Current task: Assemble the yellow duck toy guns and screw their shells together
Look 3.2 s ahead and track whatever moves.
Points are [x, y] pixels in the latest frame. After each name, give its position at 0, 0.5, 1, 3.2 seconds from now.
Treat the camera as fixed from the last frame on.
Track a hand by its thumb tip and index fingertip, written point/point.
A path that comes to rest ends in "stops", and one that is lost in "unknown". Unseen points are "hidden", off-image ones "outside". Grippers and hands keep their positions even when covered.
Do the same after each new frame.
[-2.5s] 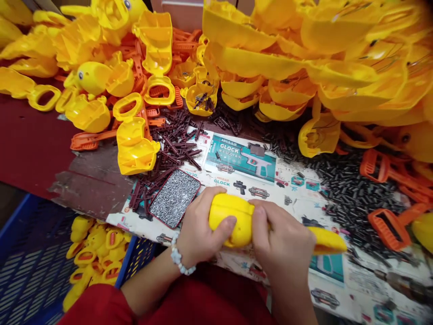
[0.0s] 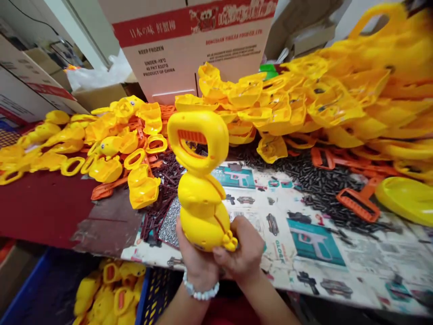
yellow duck toy gun: [201, 185] [183, 192] [198, 188] [233, 231]
right hand: [218, 246]/[228, 241] [208, 262]/[220, 258] [224, 249]/[235, 263] [263, 247]/[259, 215]

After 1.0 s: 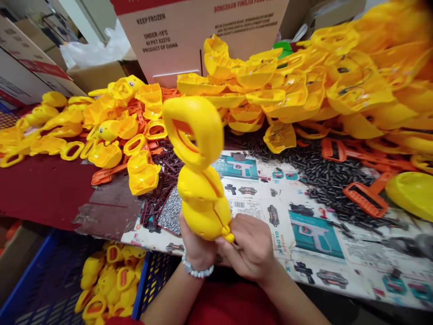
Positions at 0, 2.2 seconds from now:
yellow duck toy gun: [200, 176] [234, 221]
left hand: [185, 204]/[205, 202] [217, 240]/[214, 207]
right hand: [225, 239]/[235, 252] [267, 239]/[263, 206]

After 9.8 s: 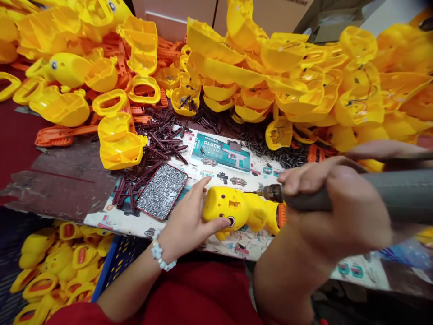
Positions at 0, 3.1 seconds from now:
left hand: [229, 221]/[213, 180] [222, 212]/[215, 184]

